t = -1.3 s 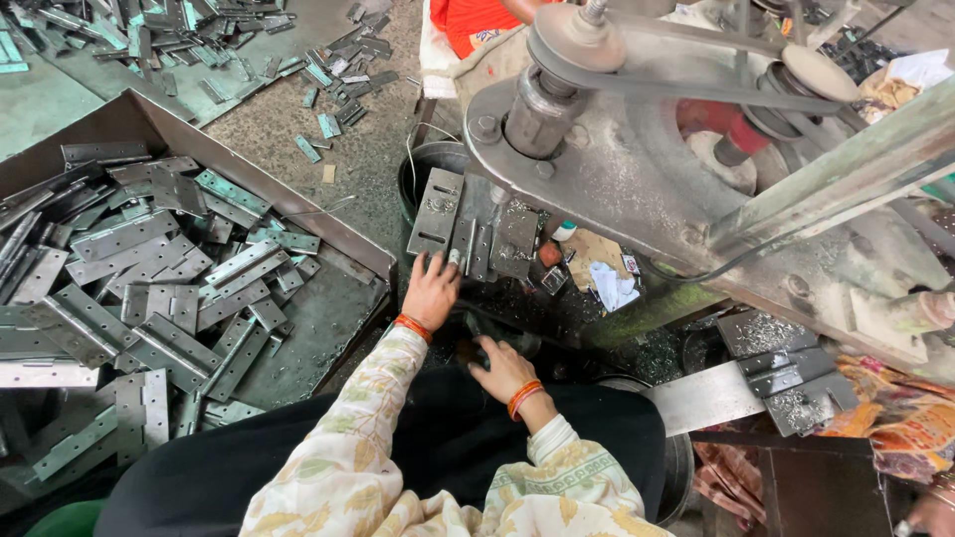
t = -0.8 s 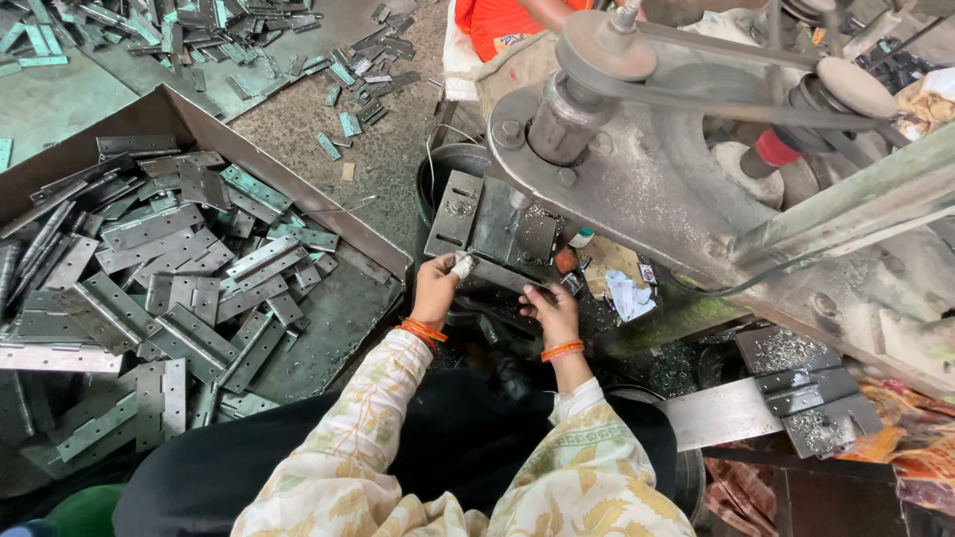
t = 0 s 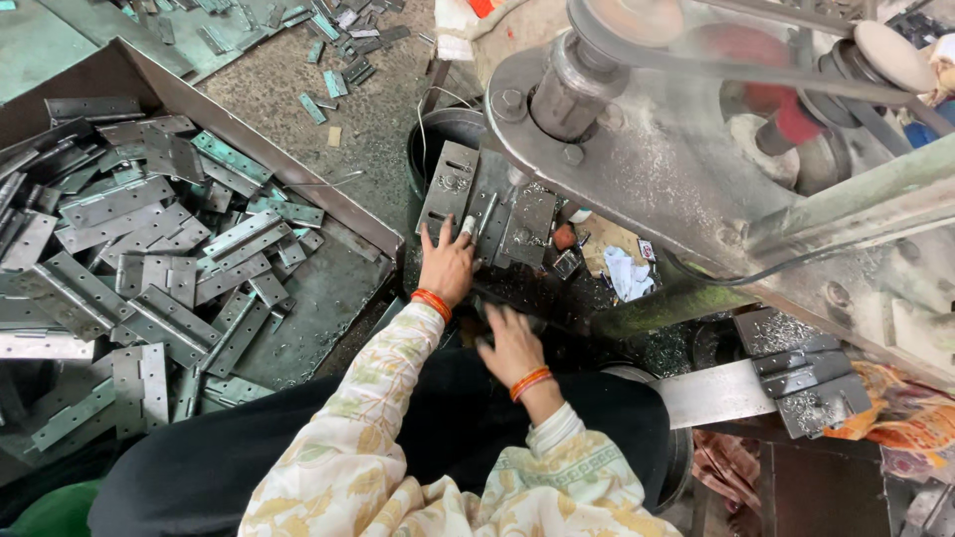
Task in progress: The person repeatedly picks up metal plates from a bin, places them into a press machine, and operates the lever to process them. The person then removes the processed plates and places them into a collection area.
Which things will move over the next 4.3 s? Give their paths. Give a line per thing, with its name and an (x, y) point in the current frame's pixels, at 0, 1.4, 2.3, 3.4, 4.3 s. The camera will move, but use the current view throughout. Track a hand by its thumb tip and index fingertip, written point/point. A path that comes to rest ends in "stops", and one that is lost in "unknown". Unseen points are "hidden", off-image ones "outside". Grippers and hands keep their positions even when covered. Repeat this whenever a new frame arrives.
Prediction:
bent metal press lever with black grip: (480, 310) (480, 332) (482, 318) (475, 300) (484, 309)
steel hinge plate: (486, 219) (490, 202) (497, 183) (501, 192) (501, 192)
left hand: (476, 262)/(472, 239) (475, 239)/(474, 222) (486, 228)/(485, 212) (287, 276)/(258, 257) (310, 296)/(291, 281)
right hand: (483, 345)/(491, 307) (474, 380)/(480, 352) (488, 357)/(495, 330) (488, 342)/(492, 313) (486, 355)/(492, 323)

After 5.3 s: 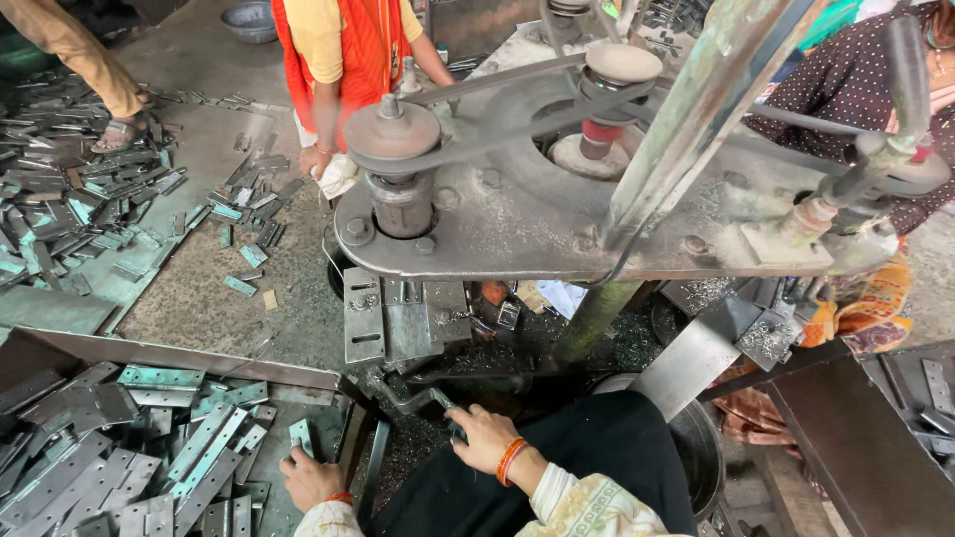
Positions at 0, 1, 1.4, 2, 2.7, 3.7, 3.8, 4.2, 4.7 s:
steel hinge plate: (301, 440) (375, 372) (411, 338) (405, 311) (404, 304) (405, 293) (405, 294) (406, 300) (410, 335)
left hand: (324, 464)/(297, 447) (365, 391)/(338, 365) (414, 368)/(397, 345) (401, 357)/(398, 339) (399, 342)/(397, 327) (397, 309)/(396, 296) (396, 311)/(394, 294) (402, 329)/(398, 306) (405, 374)/(400, 357)
right hand: (454, 442)/(449, 413) (460, 442)/(453, 411) (459, 442)/(454, 408) (460, 460)/(454, 429) (466, 466)/(459, 433) (462, 457)/(453, 424) (462, 461)/(454, 428) (462, 449)/(460, 417) (458, 452)/(455, 419)

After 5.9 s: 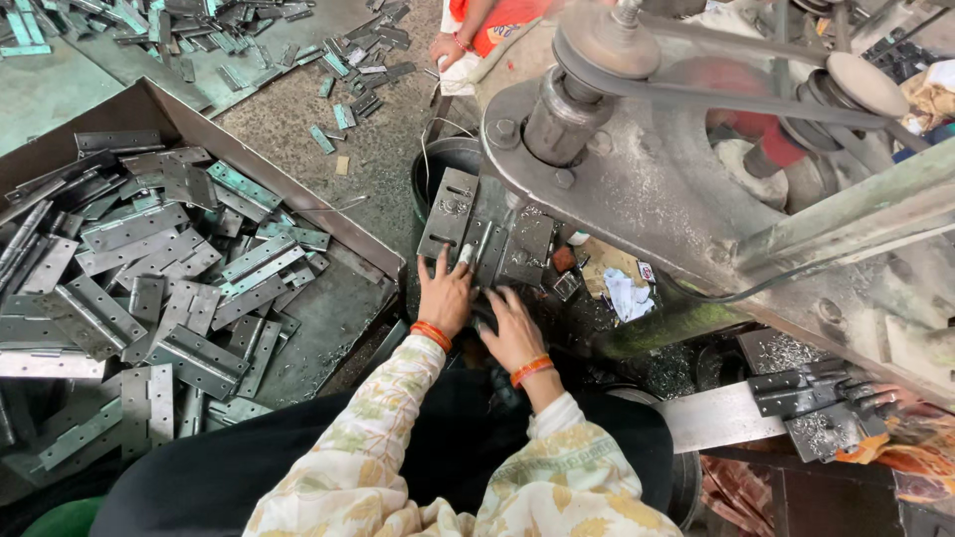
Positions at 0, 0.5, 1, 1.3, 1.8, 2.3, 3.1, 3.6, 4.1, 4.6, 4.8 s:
bent metal press lever with black grip: (480, 321) (477, 350) (478, 349) (480, 334) (481, 342) (481, 345) (480, 352) (473, 326) (465, 313) (469, 318) (471, 323)
steel hinge plate: (482, 248) (482, 242) (487, 226) (495, 214) (495, 215) (498, 207) (489, 198) stops
steel hinge plate: (261, 263) (261, 263) (261, 263) (261, 263) (261, 263) (261, 263) (261, 263) (261, 263) (251, 243) (288, 262) (325, 284)
left hand: (476, 288)/(472, 261) (469, 281)/(468, 261) (471, 260)/(472, 245) (482, 247)/(481, 239) (482, 259)/(481, 244) (485, 240)/(479, 233) (466, 263)/(464, 233) (306, 283)/(287, 264) (253, 258)/(245, 240) (294, 292)/(285, 266) (332, 295)/(331, 280)
right hand: (482, 327)/(490, 291) (469, 397)/(479, 367) (472, 401)/(477, 374) (485, 372)/(491, 352) (483, 384)/(490, 365) (483, 384)/(489, 365) (480, 390)/(487, 369) (484, 364)/(484, 339) (476, 350)/(474, 329) (478, 354)/(476, 334) (480, 360)/(479, 339)

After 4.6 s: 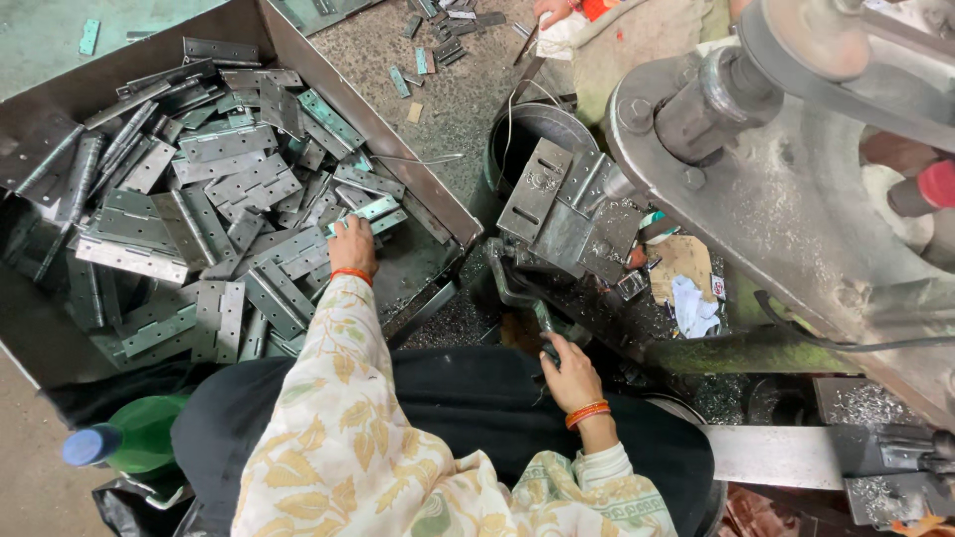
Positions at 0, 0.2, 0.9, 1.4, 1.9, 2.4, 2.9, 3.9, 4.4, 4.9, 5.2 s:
bent metal press lever with black grip: (542, 315) (542, 321) (543, 333) (542, 335) (541, 332) (532, 348) (537, 347) (539, 341) (537, 343) (545, 336) (543, 338)
steel hinge plate: (367, 218) (399, 247) (409, 247) (546, 249) (575, 232) (578, 233) (571, 225) (580, 220) (580, 208) (578, 223) (561, 261)
left hand: (367, 249)/(363, 221) (403, 259)/(405, 244) (397, 251)/(399, 251) (543, 300)/(542, 276) (549, 302)/(573, 270) (563, 289)/(572, 247) (549, 252)/(549, 239) (558, 253)/(564, 234) (563, 233)/(562, 224) (557, 265)/(554, 252) (534, 298)/(538, 281)
right hand: (544, 354)/(544, 332) (544, 360)/(546, 338) (541, 374)/(542, 353) (541, 379)/(547, 356) (532, 384)/(544, 358) (518, 400)/(529, 372) (524, 391)/(533, 364) (523, 383)/(541, 366) (525, 388)/(532, 370) (532, 377)/(545, 359) (530, 380)/(543, 362)

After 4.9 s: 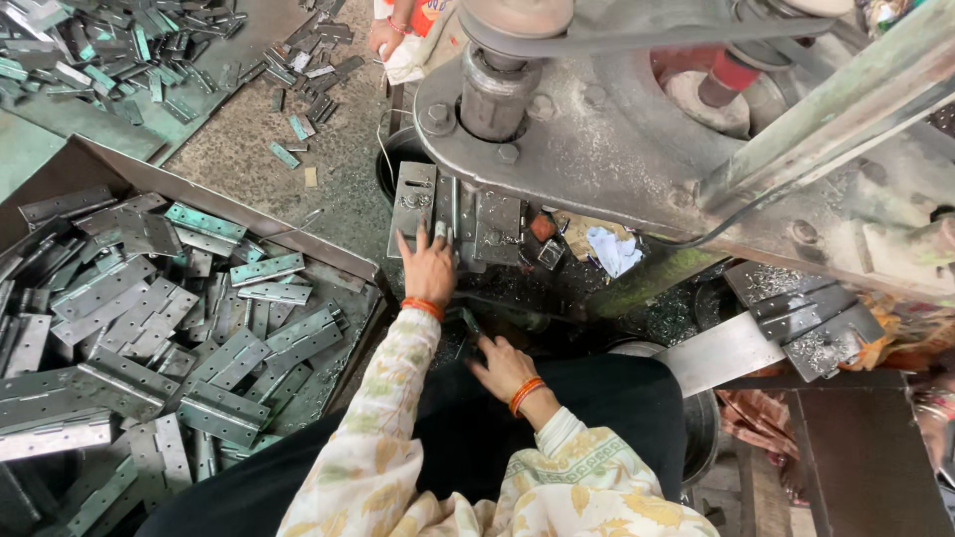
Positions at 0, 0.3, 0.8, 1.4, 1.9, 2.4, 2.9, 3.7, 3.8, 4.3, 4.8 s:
steel hinge plate: (455, 210) (453, 250) (456, 271) (450, 234) (449, 222) (456, 211) (459, 194) (455, 193) (455, 191) (458, 181) (458, 184)
left hand: (451, 254)/(446, 244) (441, 291)/(440, 275) (426, 265)/(414, 260) (451, 285)/(439, 252) (443, 265)/(441, 247) (447, 245)/(444, 229) (455, 231)/(455, 219) (454, 237)/(454, 217) (453, 244)/(451, 233) (458, 222)/(452, 210) (455, 234)/(450, 211)
right hand: (470, 362)/(478, 341) (468, 366)/(477, 344) (485, 294)/(492, 270) (463, 281)/(458, 259) (470, 379)/(470, 348) (475, 381)/(477, 347) (482, 358)/(484, 330) (476, 376)/(476, 348) (479, 380)/(480, 353) (483, 351)/(485, 322) (483, 378)/(483, 350)

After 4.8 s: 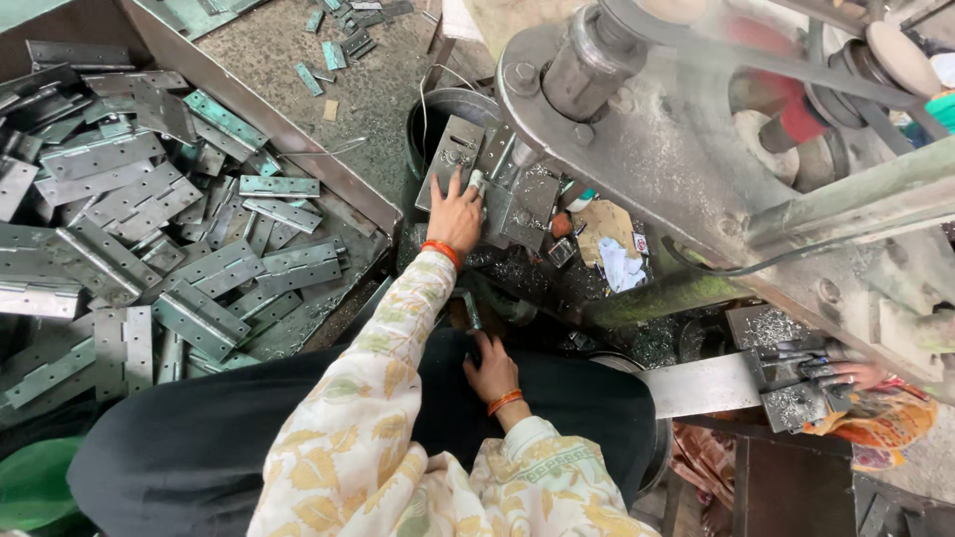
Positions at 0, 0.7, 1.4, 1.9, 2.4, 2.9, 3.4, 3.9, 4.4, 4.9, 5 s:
bent metal press lever with black grip: (472, 310) (470, 285) (476, 288) (481, 291) (477, 290) (476, 293) (475, 291) (467, 311) (472, 303) (471, 315) (473, 315)
steel hinge plate: (300, 267) (301, 251) (317, 255) (314, 223) (367, 197) (490, 222) (487, 204) (484, 192) (490, 176) (489, 190) (488, 192)
left hand: (481, 209)/(482, 185) (322, 258)/(315, 225) (311, 259)/(324, 238) (303, 232)/(300, 201) (344, 215)/(353, 183) (458, 239)/(494, 220) (463, 246)/(471, 228) (465, 235)/(467, 213) (476, 211)/(474, 200) (473, 229)/(471, 210) (471, 233)/(470, 214)
right hand: (467, 359)/(474, 331) (474, 323)/(479, 297) (475, 330)/(481, 305) (477, 332)/(482, 307) (474, 332)/(479, 307) (474, 336)/(480, 310) (470, 338)/(480, 309) (460, 361)/(468, 335) (468, 348)/(480, 320) (464, 359)/(468, 336) (466, 358)/(471, 332)

